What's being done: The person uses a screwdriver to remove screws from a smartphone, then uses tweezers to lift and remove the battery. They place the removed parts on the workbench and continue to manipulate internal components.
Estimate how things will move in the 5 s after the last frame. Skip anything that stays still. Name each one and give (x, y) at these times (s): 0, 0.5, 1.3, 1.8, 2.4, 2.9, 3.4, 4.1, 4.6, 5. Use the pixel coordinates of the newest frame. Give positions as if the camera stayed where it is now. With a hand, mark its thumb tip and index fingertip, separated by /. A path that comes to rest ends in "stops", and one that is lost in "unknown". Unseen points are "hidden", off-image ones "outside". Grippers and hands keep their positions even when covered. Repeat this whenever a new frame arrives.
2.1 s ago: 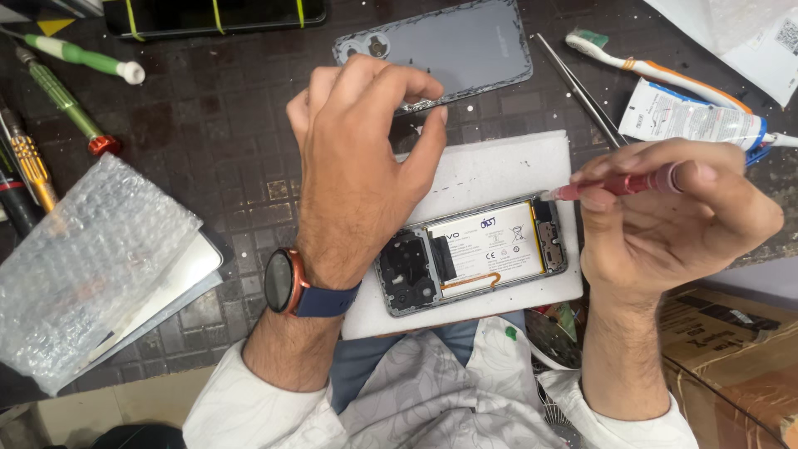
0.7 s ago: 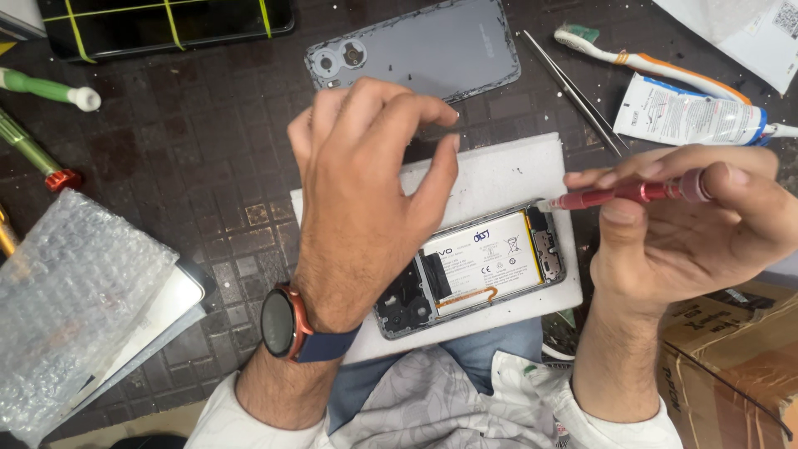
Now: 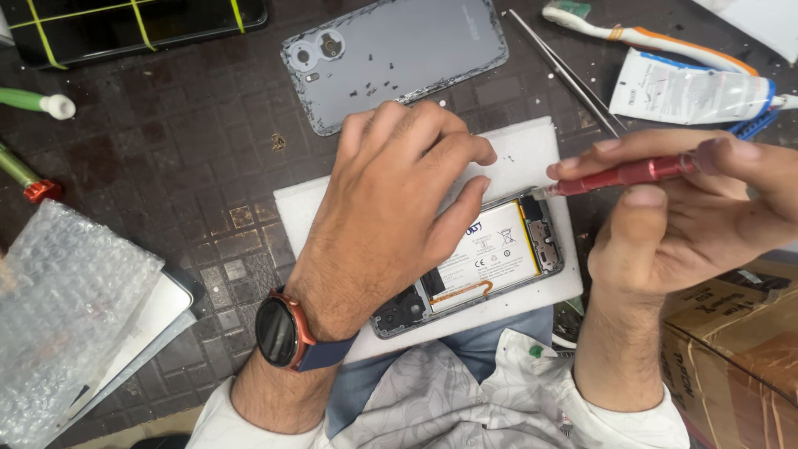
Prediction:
red precision screwdriver: (633, 173) (636, 179) (676, 177) (687, 214) (653, 221) (658, 227) (660, 282) (651, 256) (649, 258) (656, 267)
left hand: (480, 190)/(482, 161) (481, 191)/(483, 163) (490, 172)/(480, 152) (389, 98)/(389, 74) (366, 87)/(365, 65) (374, 83)/(370, 64) (374, 89)/(369, 64) (389, 110)/(368, 68) (389, 110)/(366, 74) (391, 108)/(367, 84)
right hand: (628, 169)/(732, 150) (620, 197)/(732, 162) (694, 182)/(691, 168) (699, 230)/(682, 208) (671, 194)/(685, 157) (656, 213)/(645, 180) (649, 280)/(669, 263) (644, 258)/(645, 255) (636, 257)/(663, 240) (640, 266)/(670, 254)

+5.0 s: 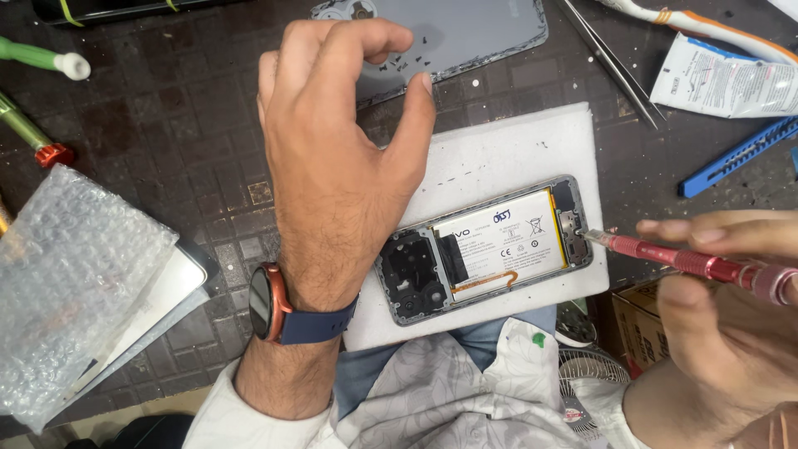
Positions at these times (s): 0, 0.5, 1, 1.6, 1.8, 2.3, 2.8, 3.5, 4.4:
red precision screwdriver: (693, 262) (694, 255) (688, 241) (687, 253) (698, 239) (702, 249) (713, 235) (690, 204) (719, 278)
left hand: (422, 81)/(398, 52) (422, 84)/(401, 45) (426, 86)/(405, 49) (427, 82)/(411, 51) (425, 84)/(409, 53) (427, 81)/(410, 50) (436, 88)/(424, 66) (553, 245)/(537, 223) (380, 61)/(383, 46)
right hand: (676, 260)/(711, 248) (690, 253)/(735, 238) (664, 260)/(762, 255) (684, 250)/(752, 241) (694, 245)/(749, 236) (687, 236)/(723, 239) (690, 230)/(693, 229) (692, 202)/(688, 204) (713, 276)/(710, 268)

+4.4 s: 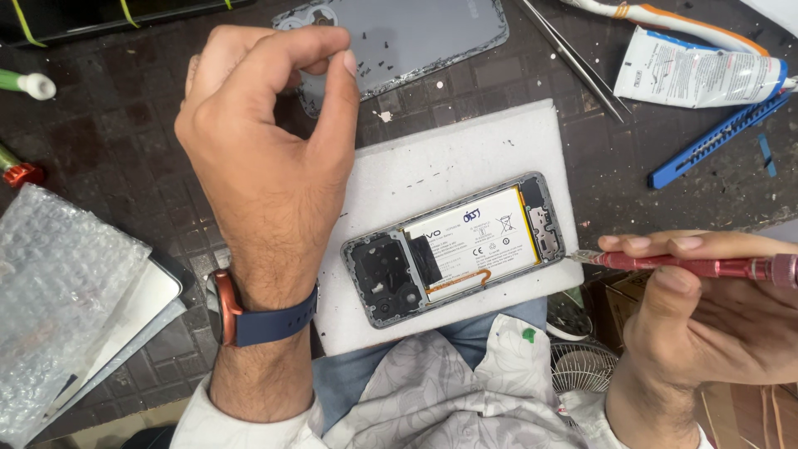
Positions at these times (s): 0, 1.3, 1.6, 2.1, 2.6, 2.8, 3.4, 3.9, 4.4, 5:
red precision screwdriver: (686, 264) (665, 291) (661, 287) (657, 282) (665, 271) (665, 285) (670, 281) (667, 284) (664, 281) (671, 291)
left hand: (337, 65)/(337, 50) (336, 67)/(333, 41) (354, 74)/(349, 53) (361, 80)/(355, 50) (373, 74)/(361, 51) (371, 76)/(363, 58) (372, 83)/(367, 57) (376, 78)/(366, 63) (380, 80)/(370, 65) (373, 83)/(366, 71)
right hand: (678, 262)/(678, 254) (647, 281)/(719, 279) (657, 281)/(742, 286) (651, 272)/(714, 271) (659, 274)/(725, 270) (663, 271)/(724, 273) (667, 272)/(737, 262) (665, 278)/(738, 271) (680, 285)/(750, 282) (656, 290)/(738, 293)

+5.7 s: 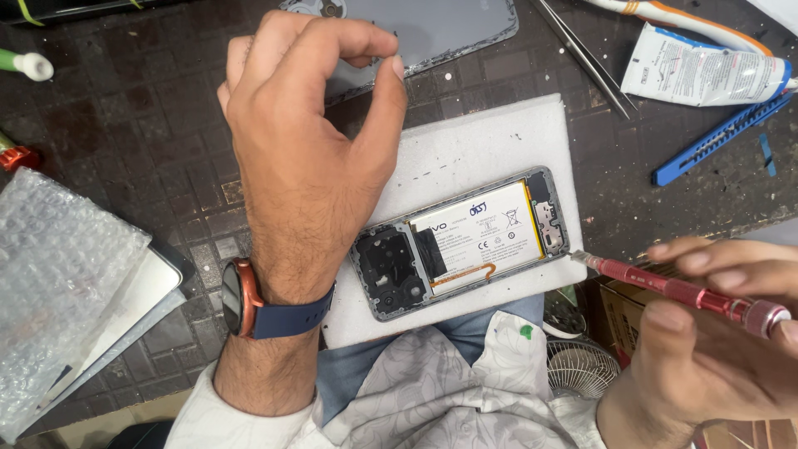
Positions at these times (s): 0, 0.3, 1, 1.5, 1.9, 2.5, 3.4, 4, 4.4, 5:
red precision screwdriver: (678, 289) (679, 281) (683, 276) (691, 259) (676, 187) (657, 185) (676, 254) (655, 300) (639, 298) (657, 283)
left hand: (386, 75)/(382, 62) (386, 73)/(382, 60) (389, 71)/(386, 63) (423, 85)/(410, 63) (526, 255)/(515, 190) (506, 193)/(492, 189) (386, 80)/(379, 72) (380, 66)/(367, 63) (364, 66)/(355, 53) (365, 68)/(334, 47)
right hand: (672, 281)/(740, 281) (672, 280)/(734, 277) (671, 270)/(718, 263) (678, 259)/(713, 253) (683, 198)/(732, 178) (670, 187)/(740, 162) (681, 261)/(728, 246) (653, 306)/(677, 263) (619, 322)/(689, 315) (676, 306)/(726, 302)

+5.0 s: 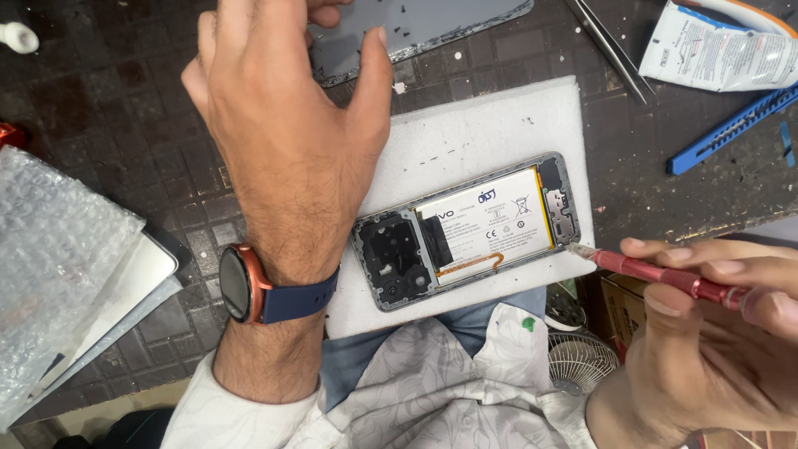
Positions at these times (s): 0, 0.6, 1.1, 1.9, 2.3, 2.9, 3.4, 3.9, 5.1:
red precision screwdriver: (668, 277) (680, 279) (677, 295) (683, 287) (681, 293) (682, 285) (678, 287) (679, 293) (681, 276)
right hand: (688, 300)/(741, 298) (688, 297)/(720, 288) (629, 288)/(685, 238) (670, 301)/(725, 293) (658, 292)/(713, 292) (667, 298)/(709, 292) (637, 283)/(697, 246) (646, 304)/(704, 288) (675, 287)/(695, 280)

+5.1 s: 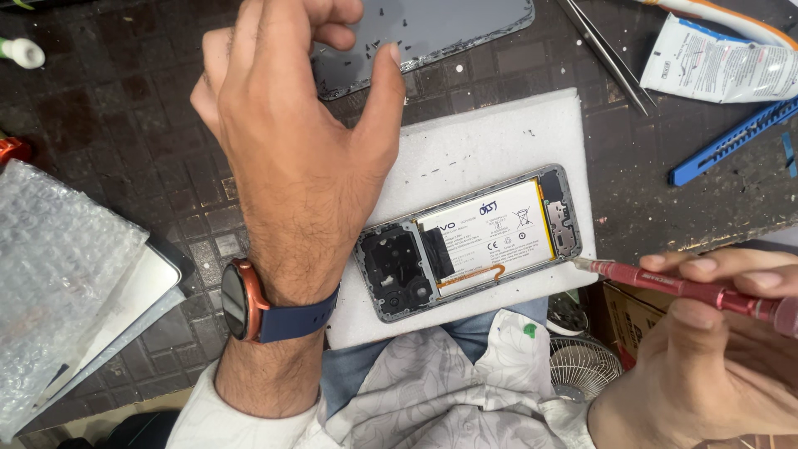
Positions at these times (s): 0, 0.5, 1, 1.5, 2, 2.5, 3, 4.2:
red precision screwdriver: (686, 288) (715, 226) outside outside outside outside outside outside
left hand: (383, 62)/(352, 26) (410, 57)/(379, 30) (432, 84)/(386, 27) (410, 58)/(389, 36) (404, 55)/(389, 46) (377, 40)/(361, 35) (364, 45)/(359, 31) (370, 36)/(356, 22)
right hand: (680, 299)/(700, 292) (755, 230)/(754, 222) outside outside outside outside outside outside

